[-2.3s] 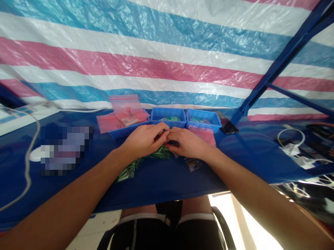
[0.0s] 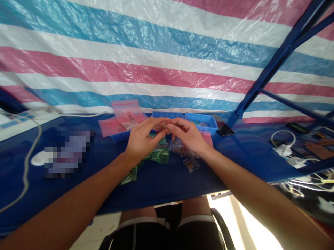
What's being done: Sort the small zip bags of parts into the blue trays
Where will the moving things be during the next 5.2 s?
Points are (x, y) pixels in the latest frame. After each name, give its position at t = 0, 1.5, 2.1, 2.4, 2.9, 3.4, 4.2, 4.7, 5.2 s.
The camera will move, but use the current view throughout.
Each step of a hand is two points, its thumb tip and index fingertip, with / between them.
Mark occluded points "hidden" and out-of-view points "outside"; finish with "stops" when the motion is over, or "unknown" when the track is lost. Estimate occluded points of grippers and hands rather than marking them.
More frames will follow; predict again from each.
small clear zip bag of parts: (166, 128) (168, 129) (169, 134) (169, 135) (168, 136) (172, 130) stops
left hand: (168, 130)/(168, 122) (166, 132)/(171, 124) (166, 134)/(173, 130) (169, 140)/(176, 135) (162, 133)/(174, 124) (167, 133)/(174, 128) (171, 135)/(173, 120) (167, 130)/(172, 124) (171, 136)/(173, 121)
right hand: (169, 125)/(165, 128) (165, 132)/(167, 140) (163, 138)/(169, 147) (162, 150)/(175, 156) (167, 129)/(169, 142) (171, 127)/(170, 129) (174, 122)/(173, 124) (174, 120)/(172, 124) (172, 123)/(171, 124)

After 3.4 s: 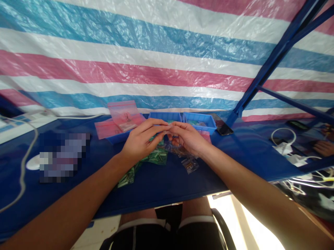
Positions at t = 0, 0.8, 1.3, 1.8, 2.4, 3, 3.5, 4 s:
small clear zip bag of parts: (169, 131) (167, 128) (169, 127) (169, 129) (168, 130) (168, 134) (163, 134) (163, 135)
left hand: (164, 134)/(170, 129) (168, 136)/(170, 121) (164, 132)/(169, 125) (169, 137)/(169, 122) (169, 137)/(170, 126) (168, 139)/(170, 127) stops
right hand: (168, 128)/(167, 130) (170, 123)/(170, 125) (170, 121)/(169, 124) (169, 125)/(168, 125) (168, 126)/(166, 126) (166, 130)/(166, 132) (164, 133)/(164, 135) (164, 133)/(164, 135)

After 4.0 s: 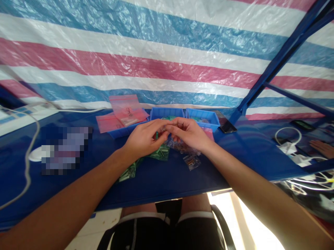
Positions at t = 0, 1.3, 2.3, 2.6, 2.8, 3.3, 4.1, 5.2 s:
small clear zip bag of parts: (165, 130) (170, 123) (166, 127) (166, 129) (166, 129) (167, 129) stops
left hand: (167, 133)/(172, 124) (166, 127)/(167, 125) (166, 130)/(167, 126) (167, 132)/(167, 129) (167, 132)/(167, 129) (166, 133)/(167, 130) (166, 134)/(167, 131) (165, 131)/(170, 122)
right hand: (166, 128)/(167, 130) (173, 115)/(172, 119) (164, 131)/(165, 133) (163, 134)/(165, 137) (163, 134)/(165, 137) (163, 135)/(166, 138) (163, 135)/(167, 140) (166, 132)/(170, 139)

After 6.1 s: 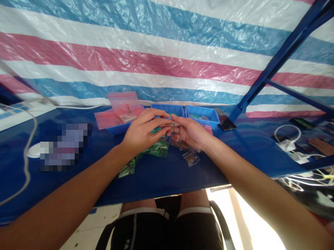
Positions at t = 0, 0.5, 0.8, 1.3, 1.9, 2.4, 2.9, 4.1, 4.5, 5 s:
small clear zip bag of parts: (173, 125) (172, 122) (167, 121) (167, 122) (163, 126) hidden hidden hidden hidden hidden
left hand: (168, 129)/(172, 123) (166, 126)/(170, 121) (165, 124)/(167, 119) (168, 127)/(168, 119) (165, 128)/(165, 125) (166, 134)/(166, 133) stops
right hand: (170, 114)/(166, 124) (177, 106)/(167, 122) (169, 118)/(166, 121) (169, 117)/(170, 127) (165, 123)/(166, 135) (165, 133)/(167, 144) stops

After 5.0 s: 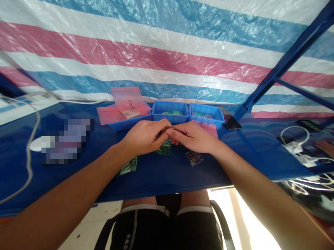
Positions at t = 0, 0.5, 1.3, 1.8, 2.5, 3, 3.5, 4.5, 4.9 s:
left hand: (168, 133)/(169, 131) (174, 133)/(179, 112) (169, 124)/(171, 121) (171, 124)/(172, 115) (170, 125)/(175, 121) (171, 127)/(173, 123) (171, 130)/(173, 129) (171, 133)/(168, 136) (174, 127)/(171, 126)
right hand: (167, 132)/(171, 143) (176, 115)/(177, 129) (182, 103)/(179, 115) (178, 110)/(181, 121) (179, 108)/(178, 120) (175, 114)/(177, 124) (172, 119)/(175, 132) (169, 122)/(174, 137) (174, 115)/(177, 125)

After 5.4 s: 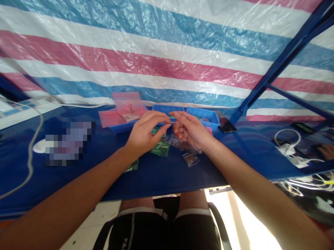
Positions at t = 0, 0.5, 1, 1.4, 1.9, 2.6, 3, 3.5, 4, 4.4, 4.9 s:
small clear zip bag of parts: (173, 120) (171, 123) (171, 119) (174, 114) (191, 111) hidden hidden hidden hidden hidden hidden
left hand: (169, 127)/(170, 123) (173, 134)/(174, 116) (166, 124)/(168, 118) (171, 130)/(173, 115) (162, 122)/(166, 115) (160, 122)/(164, 119) (159, 122)/(164, 120) (164, 124)/(168, 122) (168, 130)/(169, 110) (166, 127)/(168, 111) (168, 130)/(173, 121)
right hand: (175, 113)/(171, 116) (175, 115)/(179, 124) (178, 111)/(172, 119) (174, 118)/(177, 123) (194, 107)/(195, 109) (178, 133)/(171, 135) (162, 145)/(158, 137) (163, 145)/(157, 143) (172, 126)/(169, 125) (172, 125)/(171, 121) (175, 120)/(172, 117)

